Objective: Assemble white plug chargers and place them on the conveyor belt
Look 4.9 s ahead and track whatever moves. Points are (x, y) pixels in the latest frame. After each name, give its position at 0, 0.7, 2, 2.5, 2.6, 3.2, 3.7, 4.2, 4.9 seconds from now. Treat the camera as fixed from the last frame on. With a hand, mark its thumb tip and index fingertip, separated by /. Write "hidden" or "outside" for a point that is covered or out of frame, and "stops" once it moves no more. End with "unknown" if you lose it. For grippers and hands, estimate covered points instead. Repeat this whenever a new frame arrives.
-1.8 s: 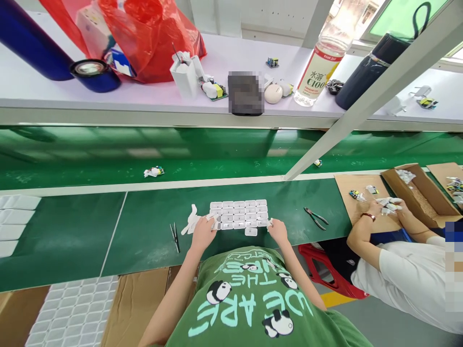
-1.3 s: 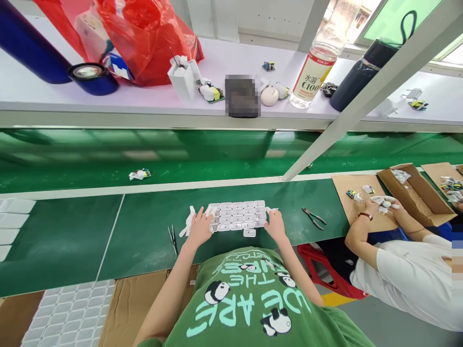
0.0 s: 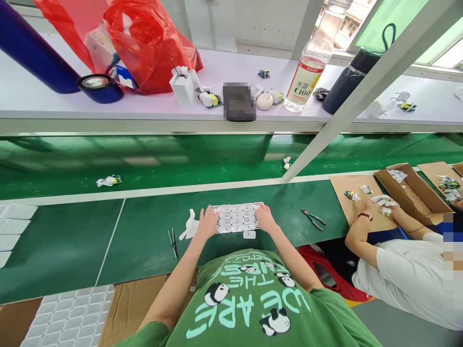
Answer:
white charger shell: hidden hidden hidden hidden hidden (219, 228) (217, 232) (205, 226) (239, 223)
circuit board with white plug cap: (287, 164) (287, 164) (287, 164) (287, 164) (287, 164) (224, 158) (198, 168) (170, 177) (245, 235)
left hand: (212, 227)/(219, 217) (213, 226)/(218, 218) (217, 224)/(221, 214) (215, 226)/(221, 215) (214, 227)/(218, 216) (217, 243)/(219, 236) (218, 237)/(216, 232) (213, 236)/(201, 218) (242, 248)/(225, 240)
right hand: (261, 223)/(255, 215) (261, 222)/(256, 215) (263, 218)/(256, 209) (265, 219)/(258, 212) (263, 213)/(257, 206) (237, 176)/(240, 169) (222, 181)/(221, 176) (234, 184)/(226, 185) (273, 238)/(254, 216)

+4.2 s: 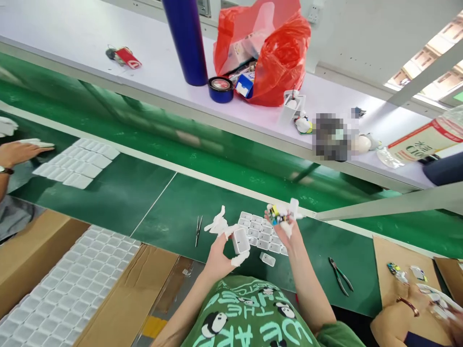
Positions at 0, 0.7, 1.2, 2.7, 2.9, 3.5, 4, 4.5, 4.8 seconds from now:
white charger shell: (241, 240) (289, 264) (293, 298) (275, 297) (275, 297) (278, 301) (279, 303) (282, 303) (288, 308)
circuit board with white plug cap: (279, 214) outside outside outside (314, 345) (311, 338) (311, 336) (310, 332) (307, 344)
left hand: (246, 255)/(239, 229) (287, 297)/(268, 275) (283, 330)/(273, 285) (270, 327)/(263, 296) (270, 325)/(262, 294) (274, 337)/(264, 299) (275, 336)/(263, 303) (282, 324)/(267, 303) (278, 330)/(267, 301)
right hand: (284, 211)/(272, 206) (342, 319)/(310, 267) outside/(321, 330) outside/(310, 302) outside/(312, 301) outside/(317, 304) outside/(317, 305) outside/(320, 302) (293, 346)/(317, 294)

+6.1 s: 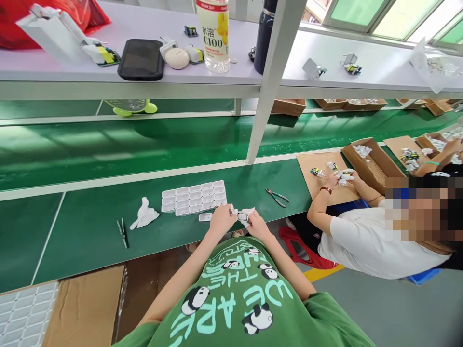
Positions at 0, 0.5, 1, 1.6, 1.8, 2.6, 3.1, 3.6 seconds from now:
white charger shell: (243, 217) (247, 213) (243, 210) (254, 200) (253, 203) (252, 204) (252, 202) (226, 225)
circuit board with white plug cap: (240, 216) (242, 212) (239, 206) (248, 193) (248, 197) (248, 197) (247, 197) (232, 215)
left hand: (232, 214)/(232, 215) (233, 219)/(238, 220) (234, 208)/(236, 210) (207, 223)/(212, 214) (197, 234)/(202, 224) (212, 239)/(216, 229) (214, 239)/(217, 230) (229, 238)/(213, 202)
right hand: (248, 223)/(241, 213) (248, 217)/(248, 206) (243, 216)/(241, 207) (251, 206)/(249, 200) (253, 206)/(251, 203) (250, 210)/(249, 208) (249, 206)/(249, 204) (225, 242)/(239, 210)

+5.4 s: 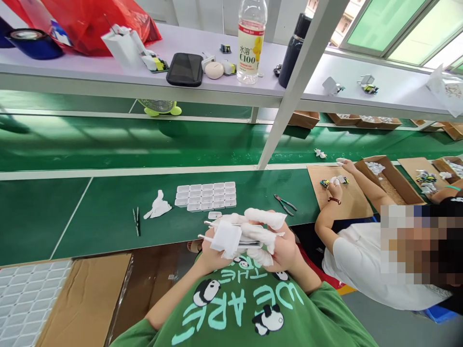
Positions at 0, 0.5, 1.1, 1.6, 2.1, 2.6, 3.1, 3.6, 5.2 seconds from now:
white charger shell: (245, 242) (238, 224) (248, 215) (219, 199) (146, 124) (192, 130) (103, 122) stops
circuit board with white plug cap: (227, 237) (247, 206) (245, 191) (212, 181) (151, 119) (190, 122) (96, 110) stops
right hand: (244, 254)/(238, 227) (252, 231)/(249, 207) (254, 205)/(245, 204) (218, 191)/(215, 193) (215, 171)/(218, 167) (225, 160)/(232, 153) (227, 210)/(226, 204) (231, 210)/(226, 201) unknown

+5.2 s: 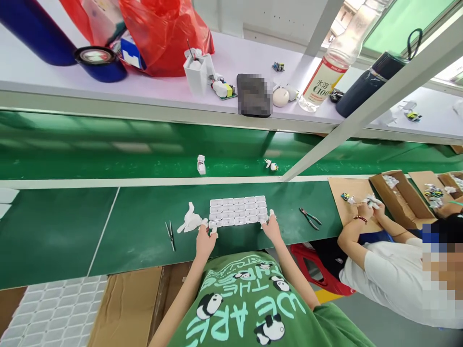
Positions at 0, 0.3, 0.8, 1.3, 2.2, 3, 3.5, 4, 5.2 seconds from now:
left hand: (213, 233)/(209, 224) (212, 232)/(207, 221) (215, 228)/(206, 218) (231, 229)/(225, 219) (232, 227)/(215, 220) (232, 227)/(215, 221) (233, 229)/(221, 220) (235, 228)/(232, 215) (238, 224)/(241, 210)

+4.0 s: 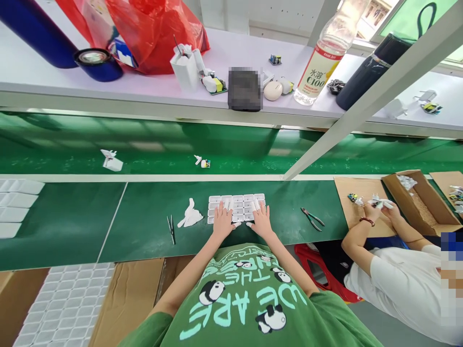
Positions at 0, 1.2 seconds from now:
left hand: (233, 225)/(231, 212) (236, 222)/(240, 208)

